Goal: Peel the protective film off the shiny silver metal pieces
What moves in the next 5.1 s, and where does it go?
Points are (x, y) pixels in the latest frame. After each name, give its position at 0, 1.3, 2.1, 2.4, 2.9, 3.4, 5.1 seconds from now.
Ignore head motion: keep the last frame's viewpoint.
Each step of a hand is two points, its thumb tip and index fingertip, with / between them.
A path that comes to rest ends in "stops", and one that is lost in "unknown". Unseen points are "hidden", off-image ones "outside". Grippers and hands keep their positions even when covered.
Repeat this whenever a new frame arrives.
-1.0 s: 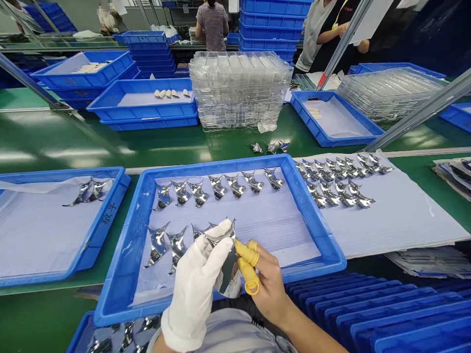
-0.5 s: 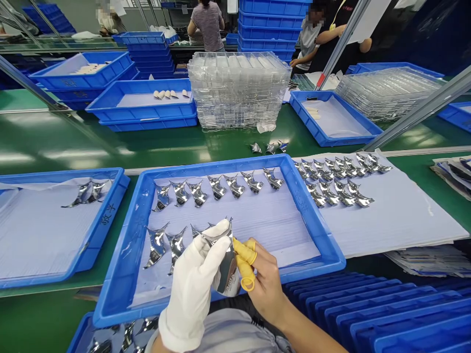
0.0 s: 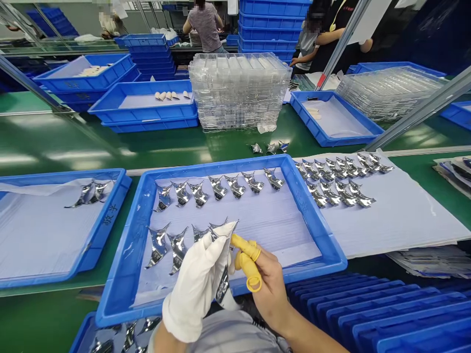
shiny silver metal piece: (224, 270) (220, 260) (219, 243) (220, 248) (225, 251) (223, 269) (228, 262)
thin blue-tipped pick tool: hidden (249, 281) hidden hidden (259, 271) (249, 280) (262, 268)
left hand: (227, 235)/(232, 227) (222, 230)/(217, 220) unknown
right hand: (243, 260)/(227, 261) (229, 258)/(233, 266) (227, 264)/(232, 275) (235, 269)/(228, 275) (243, 262)/(235, 272) (238, 259)/(232, 269) (236, 260)/(242, 272)

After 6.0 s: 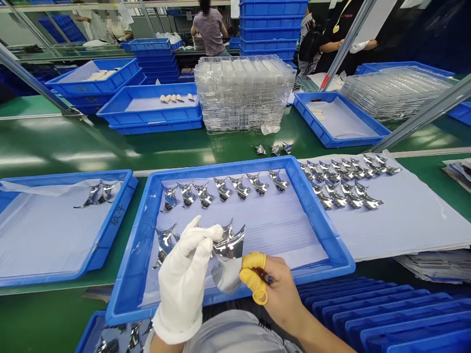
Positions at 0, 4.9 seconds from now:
thin blue-tipped pick tool: (264, 277) outside

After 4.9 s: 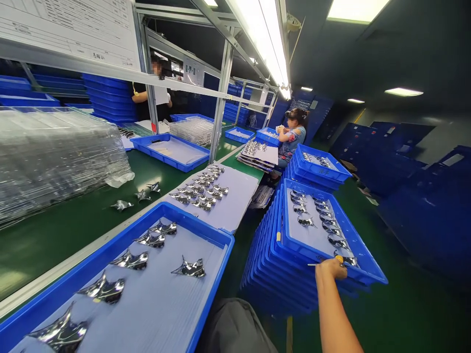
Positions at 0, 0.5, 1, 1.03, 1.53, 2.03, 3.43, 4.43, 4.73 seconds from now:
thin blue-tipped pick tool: (316, 265) (284, 283) (233, 312) (228, 314) outside outside outside outside outside
right hand: (335, 244)/(340, 246) (245, 243)/(244, 243) (122, 352)/outside outside outside outside outside outside outside

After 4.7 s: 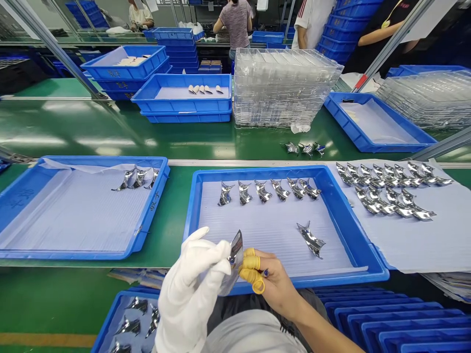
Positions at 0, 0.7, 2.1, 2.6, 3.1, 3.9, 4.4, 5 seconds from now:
shiny silver metal piece: (233, 261) (230, 273) (229, 270) (232, 275) (234, 268) (242, 271) (237, 272) (233, 280)
thin blue-tipped pick tool: (263, 273) (266, 273) (263, 279) (266, 268) (269, 274) (271, 300) (276, 277) hidden
left hand: (217, 261)/(222, 252) (218, 238)/(215, 235) (218, 235)/(212, 230) unknown
right hand: (237, 272)/(243, 288) (241, 267)/(242, 281) (240, 272)/(248, 280) (232, 264)/(244, 277) (236, 274)/(255, 286) (248, 282)/(249, 298) (257, 267)/(249, 257) (250, 279)/(228, 273)

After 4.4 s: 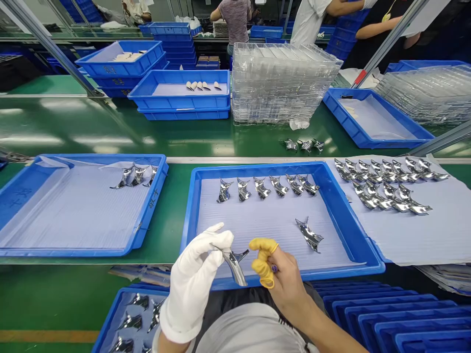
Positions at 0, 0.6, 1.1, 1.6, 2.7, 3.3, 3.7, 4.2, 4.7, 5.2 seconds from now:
shiny silver metal piece: (235, 265) (231, 273) (230, 273) (233, 269) (231, 268) (239, 272) (233, 260) (231, 257) (236, 252) (231, 260)
thin blue-tipped pick tool: (274, 270) hidden hidden hidden hidden hidden hidden hidden (262, 269) (263, 270)
left hand: (215, 251)/(223, 244) (217, 254)/(226, 248) (218, 254)/(228, 246) (220, 253)/(227, 238) (219, 251)/(224, 234) (224, 254)/(229, 239) (220, 246)/(218, 234) (206, 239)/(214, 236) (221, 263)/(229, 251) (216, 255)/(220, 249)
right hand: (255, 260)/(247, 251) (248, 271)/(226, 266) (248, 267)/(227, 256) (244, 262)/(225, 254) (242, 260)/(229, 249) (243, 258)/(228, 263) (243, 278)/(233, 268) (250, 269)/(240, 283) (244, 260)/(247, 278) (242, 263)/(248, 281)

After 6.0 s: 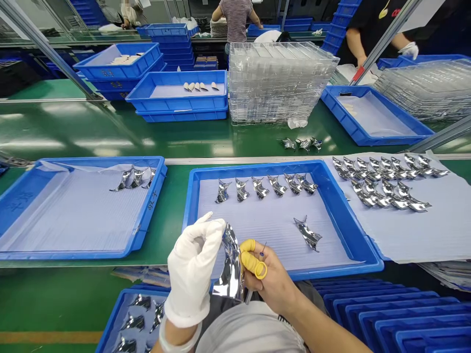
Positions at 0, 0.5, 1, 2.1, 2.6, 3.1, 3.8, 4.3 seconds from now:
shiny silver metal piece: (230, 265) (232, 269) (236, 258) (214, 218) (214, 242) (214, 242) hidden hidden
shiny silver metal piece: (222, 192) (222, 192) (222, 192) (222, 192) (225, 189) (242, 190) (251, 236) (245, 239)
thin blue-tipped pick tool: (258, 270) (265, 264) (271, 269) (270, 238) (275, 234) (282, 234) (286, 244) (272, 274)
right hand: (242, 252)/(243, 260) (236, 249)/(251, 262) (243, 257)/(252, 269) (258, 227)/(248, 234) (261, 226)/(258, 234) (270, 221)/(261, 226) (261, 240)/(266, 248) (265, 255)/(253, 263)

